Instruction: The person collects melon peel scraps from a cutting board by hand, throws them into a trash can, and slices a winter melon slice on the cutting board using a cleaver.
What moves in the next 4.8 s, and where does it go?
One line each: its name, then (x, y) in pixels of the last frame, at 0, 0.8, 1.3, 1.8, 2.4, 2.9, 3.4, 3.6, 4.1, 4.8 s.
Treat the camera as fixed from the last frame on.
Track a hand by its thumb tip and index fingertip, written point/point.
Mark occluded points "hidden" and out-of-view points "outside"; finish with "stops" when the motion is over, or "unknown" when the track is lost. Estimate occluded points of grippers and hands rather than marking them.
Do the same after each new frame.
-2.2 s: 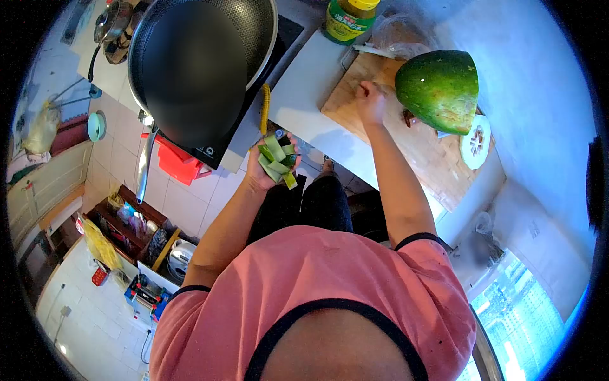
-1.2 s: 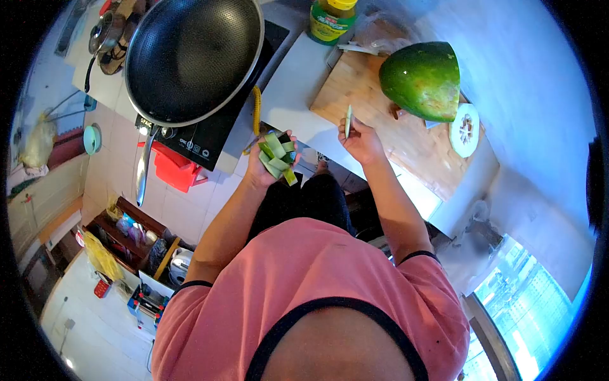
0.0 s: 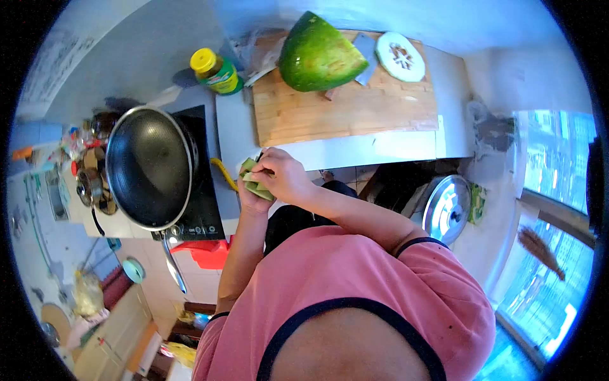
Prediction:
bunch of green melon peels: (254, 181) (316, 163) (377, 184) outside outside (168, 369) (99, 311) (87, 282) (91, 232) hidden
left hand: (243, 167)/(262, 157) (298, 145)/(312, 131) (326, 172)/(372, 118) outside outside (166, 370)/(161, 367) (96, 310)/(93, 306) (83, 281)/(82, 276) (88, 231)/(89, 227) (92, 239)/(93, 244)
right hand: (257, 174)/(258, 166) (373, 105)/(368, 103) (370, 138)/(367, 140) (311, 231)/(310, 230) (216, 285)/(217, 283) (151, 337)/(154, 337) (118, 280)/(120, 277) (122, 265)/(124, 264) (115, 275)/(118, 274) (135, 311)/(137, 311)

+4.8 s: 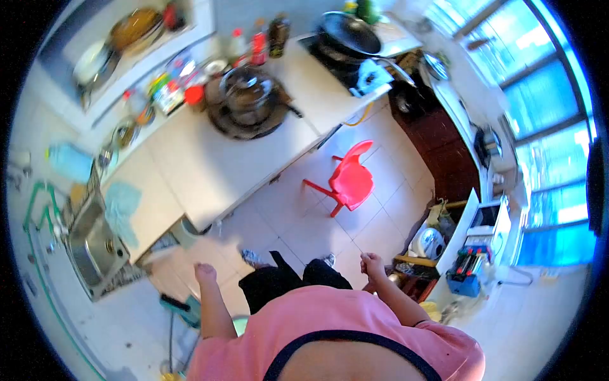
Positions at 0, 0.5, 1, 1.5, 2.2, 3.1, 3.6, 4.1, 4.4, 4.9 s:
cleaver with wooden handle: (369, 20) (369, 20) (369, 20) (369, 20) (369, 20) (368, 20) (378, 20) (391, 16) (404, 20) (414, 28)
peeled white winter melon slice: (377, 15) (377, 15) (377, 15) (377, 15) (377, 15) (380, 13) (394, 23) (398, 18) stops
left hand: (193, 262)/(198, 265) (347, 198)/(359, 210) (391, 170)/(380, 163) (425, 101)/(419, 100) (402, 49)/(397, 46) (379, 31)/(372, 26) (389, 27)/(385, 28) (403, 23)/(402, 24) (412, 26)/(412, 29) (399, 34)/(395, 29)
right hand: (362, 255)/(361, 258) (433, 246)/(432, 248) (458, 212)/(457, 213) (448, 185)/(448, 186) (412, 49)/(410, 49) (386, 21)/(383, 16) (398, 31)/(395, 27) (401, 27)/(396, 27) (412, 21)/(407, 23) (422, 29)/(420, 30)

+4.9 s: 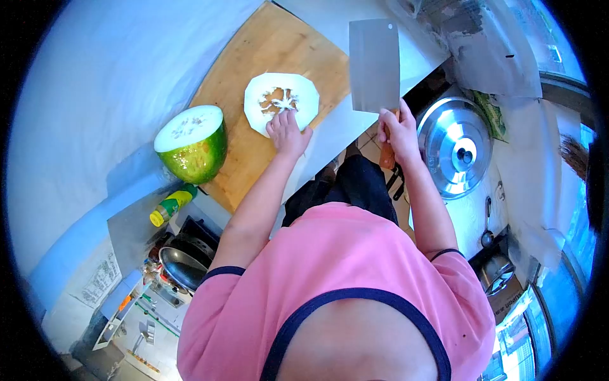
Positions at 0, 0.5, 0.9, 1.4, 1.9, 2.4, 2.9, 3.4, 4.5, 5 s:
cleaver with wooden handle: (375, 69) (322, 127) (315, 123) (312, 141) (312, 118) (314, 115) (317, 114) (316, 112) (310, 110) (300, 114)
peeled white winter melon slice: (281, 103) (270, 105) (264, 109) (252, 122) (254, 120) (255, 122) (257, 123) (257, 122) (260, 117) (260, 117)
left hand: (306, 128)/(295, 111) (297, 136)/(288, 120) (295, 134)/(287, 118) (273, 144)/(271, 133) (299, 131)/(278, 120) (297, 134)/(278, 124) (292, 137)/(282, 125) (289, 137)/(283, 127) (291, 138)/(282, 126) (285, 144)/(275, 129)
right hand: (382, 112)/(381, 103) (353, 144)/(353, 137) (343, 144)/(345, 138) (338, 154)/(341, 145) (339, 135)/(343, 126) (339, 132)/(342, 123) (340, 133)/(343, 123) (338, 134)/(344, 124) (332, 134)/(339, 125) (319, 139)/(325, 131)

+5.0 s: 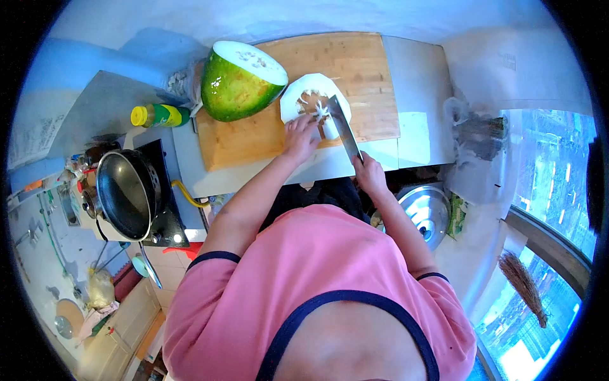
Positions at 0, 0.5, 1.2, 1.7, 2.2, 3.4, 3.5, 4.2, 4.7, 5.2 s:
cleaver with wooden handle: (344, 129) (312, 77) (323, 77) (321, 135) (368, 154) (377, 127) (349, 144) (290, 172) (305, 155) (323, 152)
peeled white winter melon slice: (315, 106) (314, 105) (304, 108) (334, 105) (338, 110) (328, 90) (331, 73) (331, 62) (339, 63) (351, 71)
left hand: (315, 141)/(318, 124) (299, 122)/(281, 102) (292, 124)/(275, 109) (302, 147)/(302, 128) (328, 96)/(343, 85) (316, 92)/(320, 106) (311, 84)/(321, 99) (296, 71)/(318, 80) (303, 75)/(328, 88) (321, 89)/(346, 106)
right hand: (355, 157)/(357, 154) (319, 104)/(324, 102) (329, 107)/(332, 113) (334, 167)/(338, 167) (370, 184)/(370, 183) (386, 175)/(394, 154) (381, 179)/(383, 151) (355, 189)/(344, 158) (361, 182)/(353, 148) (369, 183)/(365, 150)

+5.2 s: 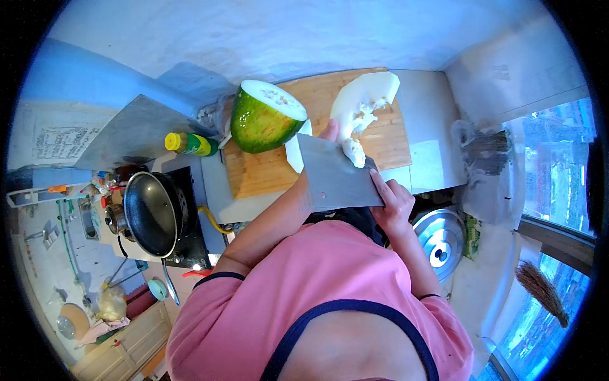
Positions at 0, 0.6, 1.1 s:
cleaver with wooden handle: (338, 174) (342, 168) (343, 156)
peeled white winter melon slice: (356, 104) (367, 116) (368, 118)
left hand: (332, 120)/(354, 133) (340, 136)/(359, 138) (348, 158)/(349, 152)

